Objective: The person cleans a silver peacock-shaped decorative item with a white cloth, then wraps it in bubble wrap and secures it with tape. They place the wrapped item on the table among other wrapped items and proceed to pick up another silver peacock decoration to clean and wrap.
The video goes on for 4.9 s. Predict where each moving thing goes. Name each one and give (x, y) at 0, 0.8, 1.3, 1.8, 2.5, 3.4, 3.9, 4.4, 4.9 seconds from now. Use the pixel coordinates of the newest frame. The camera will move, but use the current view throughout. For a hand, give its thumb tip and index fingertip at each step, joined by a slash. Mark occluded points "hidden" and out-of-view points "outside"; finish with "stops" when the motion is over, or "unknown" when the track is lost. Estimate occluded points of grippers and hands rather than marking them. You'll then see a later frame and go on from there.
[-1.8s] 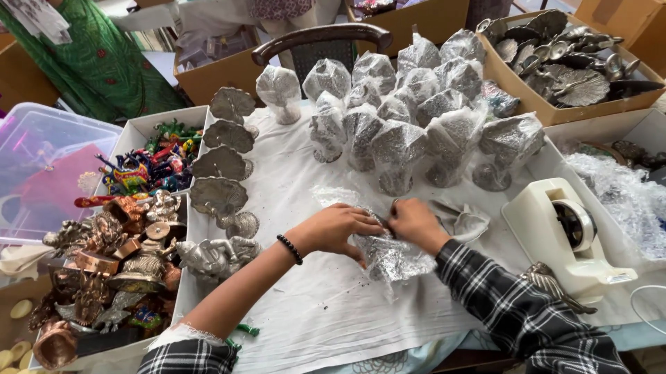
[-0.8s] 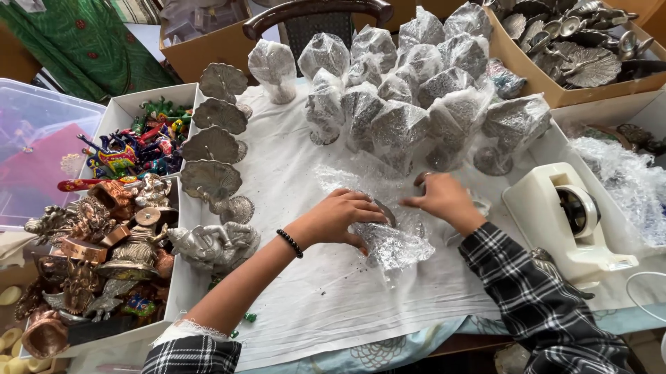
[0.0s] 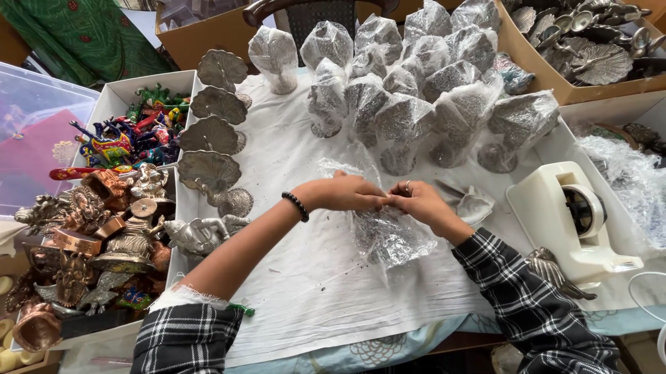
silver peacock-shaped ornament: (381, 224) (380, 230) (375, 232) (387, 230) (391, 219) (372, 233) (376, 236) (391, 242) (395, 229)
bubble wrap sheet: (387, 229) (387, 235) (382, 240) (399, 227) (402, 212) (369, 234) (376, 238) (393, 243) (399, 223)
strip of clear tape: hidden hidden hidden hidden (613, 274) (361, 206) (370, 222) hidden hidden
left hand: (381, 203)/(380, 206) (351, 237)/(380, 202) (350, 232)/(365, 213) (376, 243)/(358, 232) (390, 239)/(366, 214) (350, 231)/(353, 203) (352, 219)/(367, 225) (385, 267)/(375, 229) (390, 277)/(393, 238)
right hand: (388, 198)/(387, 200) (398, 214)/(382, 209) (576, 243)/(563, 230) (628, 250)/(623, 245) (631, 285)/(651, 288) (376, 165)/(373, 184) (364, 188)/(379, 202) (372, 206)/(397, 216) (377, 169)/(388, 182)

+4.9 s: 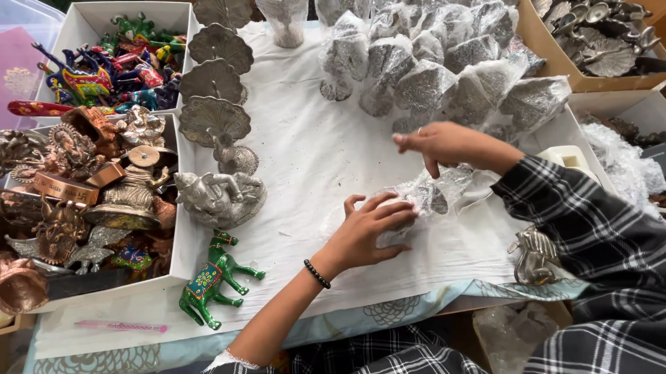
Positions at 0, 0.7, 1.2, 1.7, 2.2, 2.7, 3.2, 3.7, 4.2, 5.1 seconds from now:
silver peacock-shaped ornament: (411, 204) (381, 195) (357, 178) (352, 168) stops
bubble wrap sheet: (418, 197) (379, 190) (355, 167) (363, 163) (358, 160) (356, 157) (357, 167) (359, 167) (354, 164) (355, 153)
left hand: (407, 251)/(413, 212) (350, 182)/(340, 179) (331, 171)/(331, 147) (365, 222)/(349, 214) (366, 215)/(373, 208) (367, 223)/(369, 210) (425, 276)/(401, 274) (415, 256)/(398, 257) (415, 274)/(399, 269) (354, 206)/(363, 203)
right hand: (400, 140)/(405, 155) (411, 160)/(397, 170) (397, 172)/(374, 171) (390, 210)/(397, 175) (393, 191)/(393, 182) (387, 202)/(385, 197) (393, 197)/(390, 193) (393, 199)/(390, 196) (374, 218)/(366, 206) (378, 216)/(368, 207)

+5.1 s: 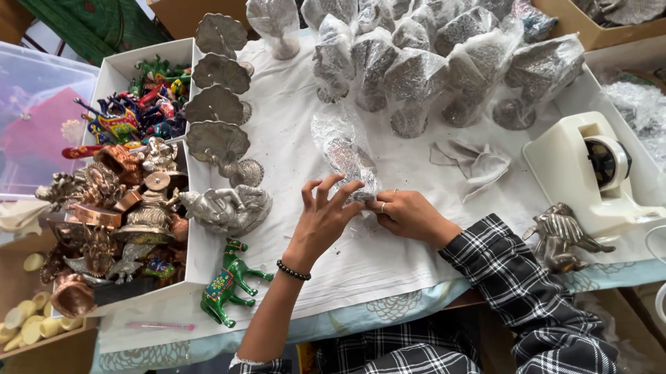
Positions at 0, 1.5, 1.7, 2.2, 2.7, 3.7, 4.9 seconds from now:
right hand: (380, 217)/(369, 210) (374, 220)/(371, 215) (374, 216)/(372, 211) (370, 204)/(379, 203) (358, 234)/(357, 221) (362, 225)/(367, 220) (364, 212)/(370, 208)

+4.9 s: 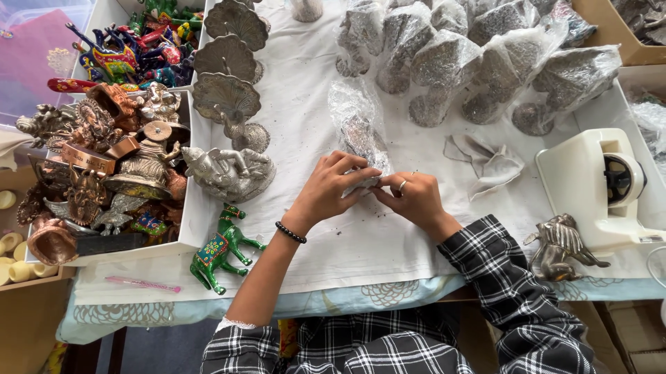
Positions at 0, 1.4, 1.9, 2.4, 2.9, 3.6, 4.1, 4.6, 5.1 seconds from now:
silver peacock-shaped ornament: (360, 145) (370, 144) (371, 143) (363, 146) (355, 143) (348, 143) (347, 149) (337, 150) (351, 136)
bubble wrap sheet: (357, 135) (370, 129) (371, 128) (361, 135) (350, 130) (339, 126) (343, 135) (335, 139) (360, 126)
strip of clear tape: hidden (651, 240) (651, 258) (527, 231) (401, 205) (365, 175) hidden hidden hidden
left hand: (361, 192)/(376, 173) (365, 189)/(381, 172) (365, 188)/(381, 172) (360, 186)/(376, 169) (354, 184)/(372, 169) (352, 182)/(368, 167) (350, 182)/(347, 151) (328, 149)/(324, 143) (327, 151)/(319, 123)
right hand: (375, 189)/(383, 185) outside (660, 257)/outside (643, 272)/(664, 274) (401, 216)/(408, 200) (359, 180)/(369, 166) (392, 157)/(398, 132) (373, 133)/(365, 121) (387, 145)/(397, 130)

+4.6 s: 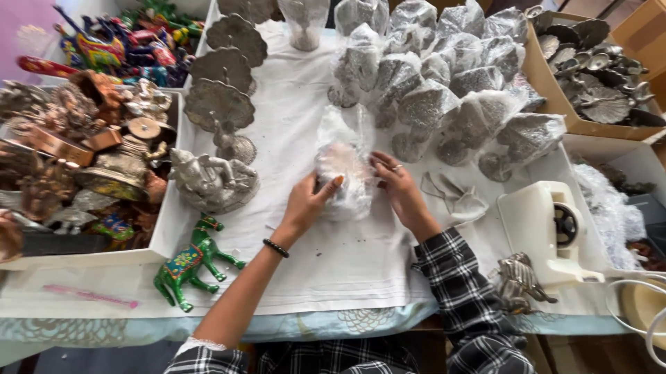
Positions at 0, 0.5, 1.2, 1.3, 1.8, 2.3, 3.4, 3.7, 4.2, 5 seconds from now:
silver peacock-shaped ornament: (344, 179) (362, 167) (363, 175) stops
bubble wrap sheet: (346, 168) (373, 159) (369, 166) (371, 165) (353, 156) (358, 153) (358, 167) (366, 163) (375, 161) (370, 154)
left hand: (338, 177)/(330, 171) (336, 179)/(332, 152) (348, 124)/(351, 111) (349, 122)/(352, 111) (342, 117)/(336, 109) (340, 177)/(327, 162) (345, 191)/(347, 168) (344, 193)/(350, 168) (344, 195)/(347, 166) (341, 196)/(352, 168)
right hand: (379, 167)/(370, 155) (392, 179)/(403, 166) (363, 126)/(368, 88) (360, 122)/(362, 97) (356, 133)/(366, 117) (360, 141)/(366, 115) (364, 157)/(363, 155) (370, 150)/(371, 139) (383, 121)/(388, 112) (361, 155)/(375, 150)

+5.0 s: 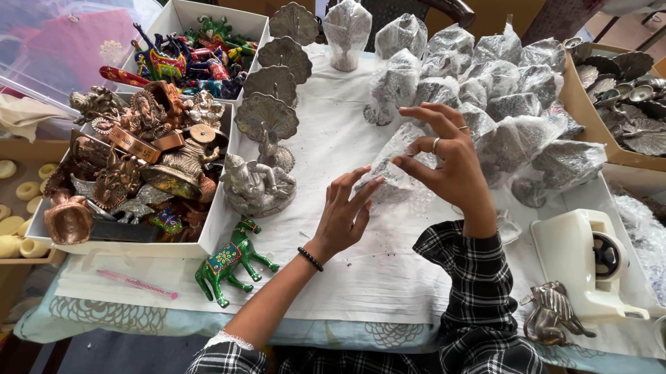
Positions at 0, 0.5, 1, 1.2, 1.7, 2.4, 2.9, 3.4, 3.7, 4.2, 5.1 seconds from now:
bubble wrap sheet: (400, 164) (396, 171) (398, 174) (399, 174) (401, 175) (393, 177) (400, 177) (399, 184) (401, 183) (398, 188) (389, 183)
left hand: (365, 205)/(379, 178) (364, 207)/(379, 181) (366, 205)/(377, 182) (368, 205)/(384, 190) (376, 208)/(382, 180) (375, 206)/(382, 181) (367, 205)/(384, 181) (364, 200)/(392, 187) (366, 203)/(392, 188) (367, 207)/(392, 190) (385, 216)/(389, 191)
right hand: (391, 165)/(403, 162) (400, 149)/(401, 145) (415, 175)/(418, 175) (420, 173)/(422, 176) (424, 160)/(425, 178) (406, 175)/(408, 158) (388, 202)/(389, 200) (401, 208)/(419, 210) (423, 196)/(438, 180) (456, 199)/(433, 204) (393, 215)/(390, 198)

